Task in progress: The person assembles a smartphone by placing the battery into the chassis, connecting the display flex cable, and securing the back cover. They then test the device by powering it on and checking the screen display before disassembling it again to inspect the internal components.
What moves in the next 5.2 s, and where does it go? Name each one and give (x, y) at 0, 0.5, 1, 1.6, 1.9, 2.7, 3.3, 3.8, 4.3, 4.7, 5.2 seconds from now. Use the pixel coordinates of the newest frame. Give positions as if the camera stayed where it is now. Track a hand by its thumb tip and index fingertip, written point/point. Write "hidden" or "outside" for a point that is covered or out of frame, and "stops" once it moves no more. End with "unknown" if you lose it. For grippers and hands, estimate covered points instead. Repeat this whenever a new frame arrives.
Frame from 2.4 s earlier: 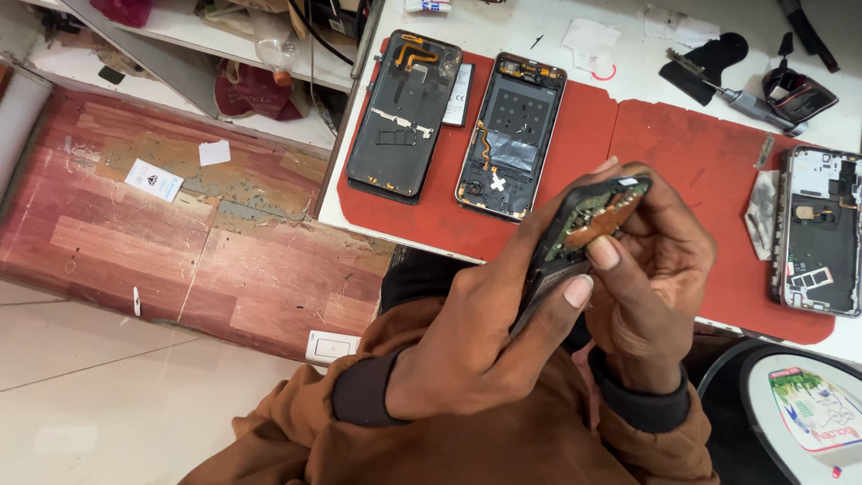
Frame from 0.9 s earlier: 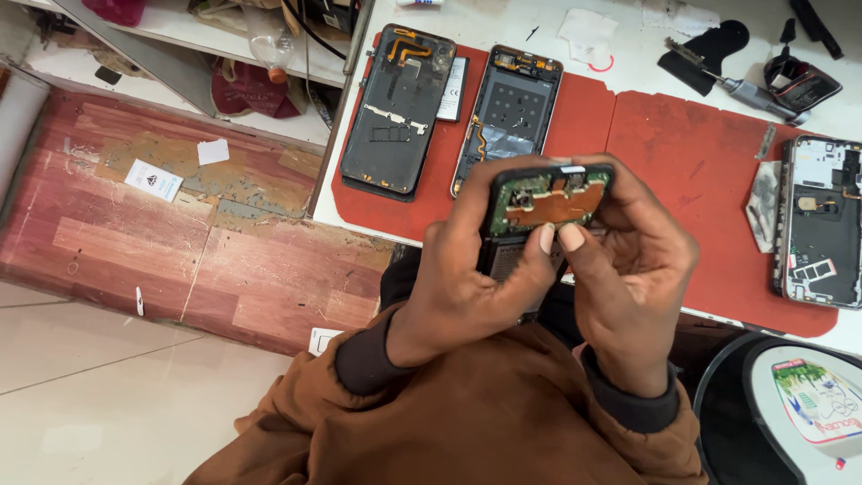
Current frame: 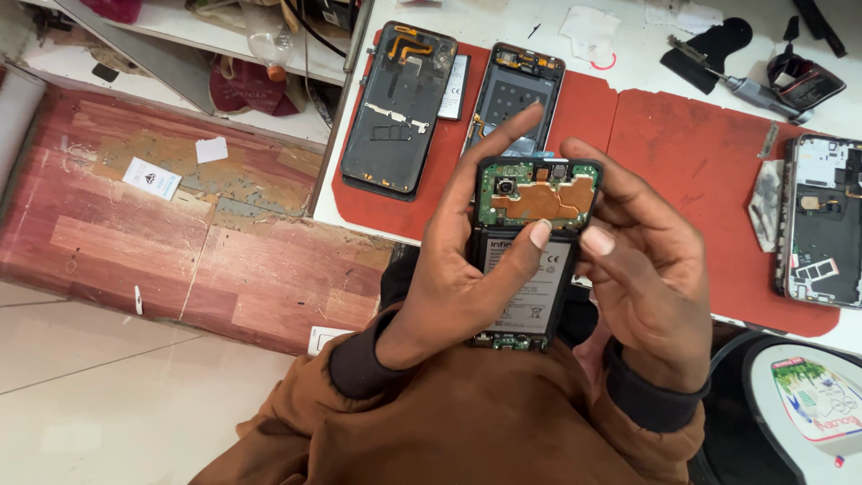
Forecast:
opened smartphone with green circuit board and battery: (529, 248) (532, 248) (534, 246) (538, 246) (538, 242) (493, 218) (530, 276) (536, 279) (530, 293) (534, 306) (535, 259)
left hand: (543, 229)/(517, 131) (540, 225)/(519, 135) (553, 229)/(523, 132) (557, 235)/(526, 131) (560, 234)/(531, 136) (495, 180)/(476, 93) (459, 222)/(546, 231) (519, 256)/(542, 236) (502, 280)/(526, 251) (472, 283)/(528, 280) (507, 200)/(525, 220)
right hand: (593, 235)/(583, 151) (586, 229)/(586, 155) (581, 227)/(590, 166) (587, 227)/(594, 168) (587, 225)/(593, 176) (551, 271)/(551, 204) (589, 309)/(566, 285) (592, 322)/(544, 309) (581, 329)/(553, 306) (580, 324)/(551, 338) (605, 277)/(600, 267)

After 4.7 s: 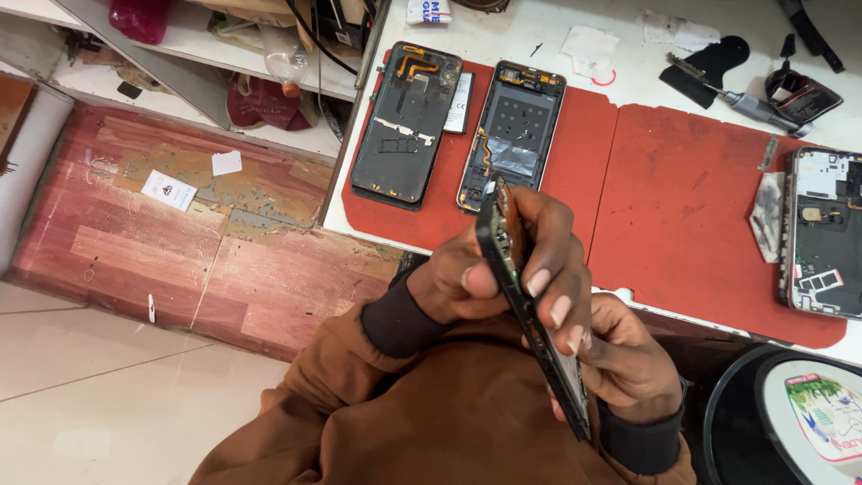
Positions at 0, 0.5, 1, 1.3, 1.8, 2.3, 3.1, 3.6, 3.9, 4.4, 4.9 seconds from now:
opened smartphone with green circuit board and battery: (536, 307) (535, 260) (512, 250) (512, 250) (514, 249) (513, 249) (508, 251) stops
left hand: (474, 279)/(528, 278) (508, 202)/(526, 223) (532, 205)/(537, 213) (539, 203)/(539, 206) (547, 205)/(540, 208) (550, 204)/(540, 205) (544, 203)/(535, 207) stops
right hand: (583, 328)/(555, 342) (606, 281)/(601, 271) (559, 271)/(553, 261) (566, 270)/(556, 265) (564, 266)/(558, 259) (564, 263)/(558, 257) (558, 261)/(551, 255) stops

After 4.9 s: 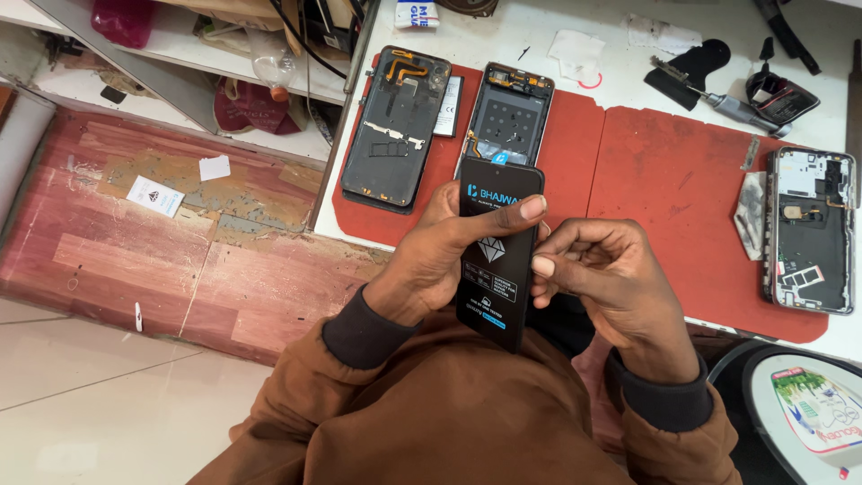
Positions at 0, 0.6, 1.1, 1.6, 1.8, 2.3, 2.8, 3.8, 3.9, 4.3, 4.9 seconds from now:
opened smartphone with green circuit board and battery: (497, 253) (495, 254) (495, 254) (495, 257) (495, 257) (502, 251) (559, 222) (489, 250) (497, 258) (512, 266) (555, 279)
left hand: (531, 207)/(525, 215) (531, 207)/(525, 213) (532, 208)/(524, 214) (531, 208)/(522, 214) (531, 208)/(522, 214) (530, 196)/(528, 196) (553, 175)/(566, 173) (452, 171)/(576, 170) (463, 176)/(581, 192) (463, 182)/(563, 175) (520, 187)/(635, 223)
right hand: (545, 261)/(541, 257) (545, 260)/(540, 258) (545, 260)/(541, 258) (544, 261)/(540, 259) (544, 262)/(542, 261) (564, 273)/(546, 246) (559, 304)/(555, 269) (530, 335)/(579, 269) (534, 313)/(576, 251) (513, 291)/(544, 238) (527, 312)/(593, 252)

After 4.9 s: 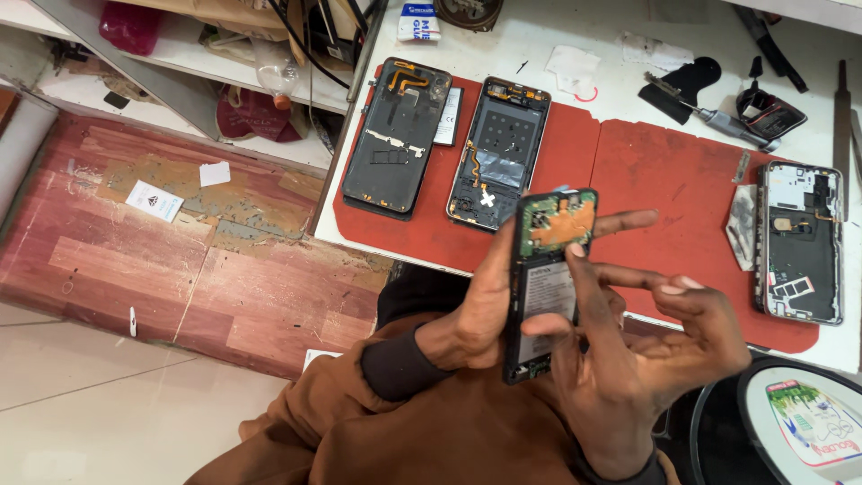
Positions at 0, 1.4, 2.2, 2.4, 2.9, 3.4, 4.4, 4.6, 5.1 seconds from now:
opened smartphone with green circuit board and battery: (548, 283) (592, 229) (584, 194) (580, 192) (584, 199) stops
silver phone frame with camera cover: (500, 154) (500, 154) (500, 154) (500, 154) (489, 154) (491, 161) (497, 162) (480, 129) (422, 118)
left hand: (516, 194)/(625, 231) (503, 152)/(526, 122) (476, 232)/(483, 212) (465, 229)/(481, 214) (465, 232)/(467, 215) (474, 242)/(479, 218) (463, 241)/(480, 213) (457, 212)/(453, 193) (384, 161)/(357, 161)
right hand: (521, 314)/(584, 258) (646, 284)/(634, 239) (605, 248)/(628, 206) (600, 249)/(625, 212) (589, 249)/(625, 220) (510, 255)/(521, 216) (514, 255)/(508, 230) (507, 254)/(506, 217) (504, 252)/(513, 207)

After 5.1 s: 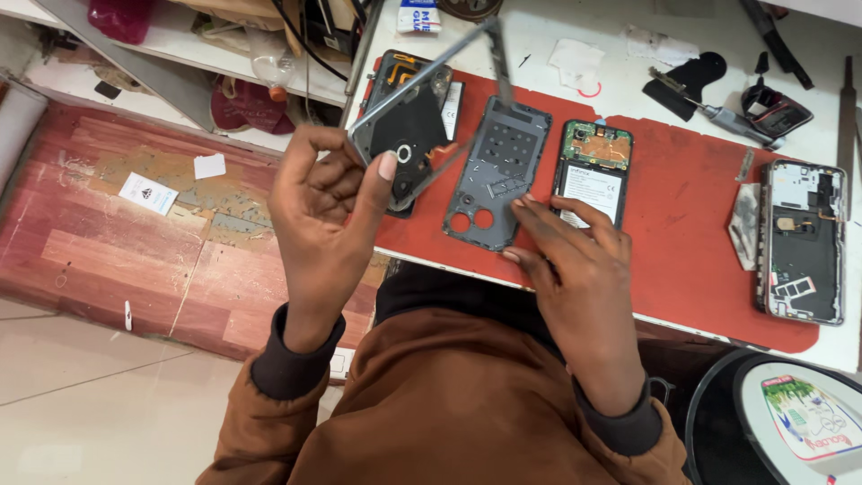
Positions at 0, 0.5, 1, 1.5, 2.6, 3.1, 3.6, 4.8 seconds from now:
silver phone frame with camera cover: (428, 119) (541, 207) (595, 213) (651, 224) (623, 188) (614, 195) (617, 195) (608, 195)
left hand: (387, 161)/(359, 160) (469, 158)/(461, 159) (506, 149)/(544, 153) (554, 184)/(565, 156) (553, 178)/(565, 150) (576, 198)/(583, 171) (578, 200)/(587, 174) (570, 196)/(575, 176)
right hand: (507, 252)/(517, 207) (558, 284)/(609, 243) (565, 270)/(609, 229) (695, 268)/(641, 221) (582, 207)/(611, 166) (570, 221)/(606, 171) (569, 220)/(603, 176) (561, 218)/(593, 174)

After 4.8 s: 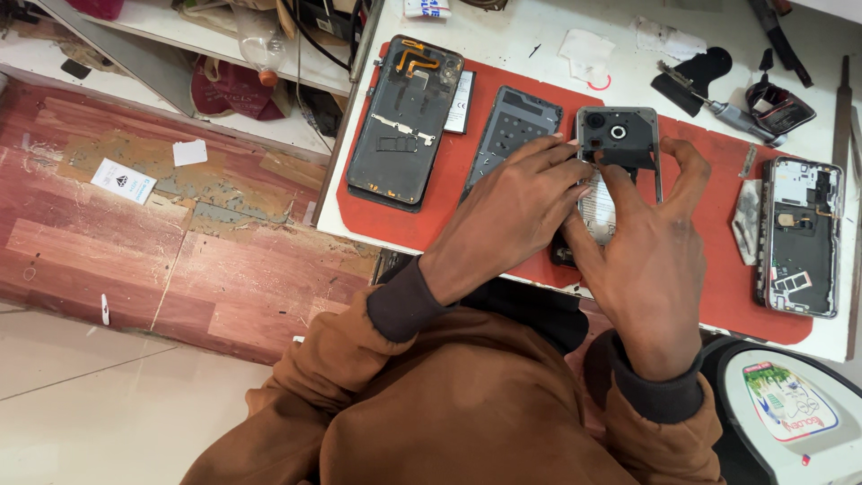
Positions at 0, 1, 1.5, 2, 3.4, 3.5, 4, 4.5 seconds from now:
opened smartphone with green circuit board and battery: (595, 199) (595, 199) (595, 199) (595, 199) (611, 192) (610, 193) (643, 207) (666, 199)
silver phone frame with camera cover: (617, 191) (620, 185) (614, 189) (615, 195) (612, 188) (610, 191) (645, 203) (670, 196)
left hand: (581, 192)/(585, 171) (562, 194)/(580, 166) (569, 198)/(582, 162) (566, 196)/(572, 167) (564, 265)/(579, 235) (552, 268)/(574, 243) (620, 206)/(618, 170) (672, 125)/(671, 113)
right hand: (568, 213)/(602, 169) (564, 205)/(597, 175) (581, 204)/(608, 157) (575, 211)/(620, 183) (633, 128)/(635, 113) (633, 127)/(641, 116) (723, 149)/(728, 131) (770, 139)/(756, 129)

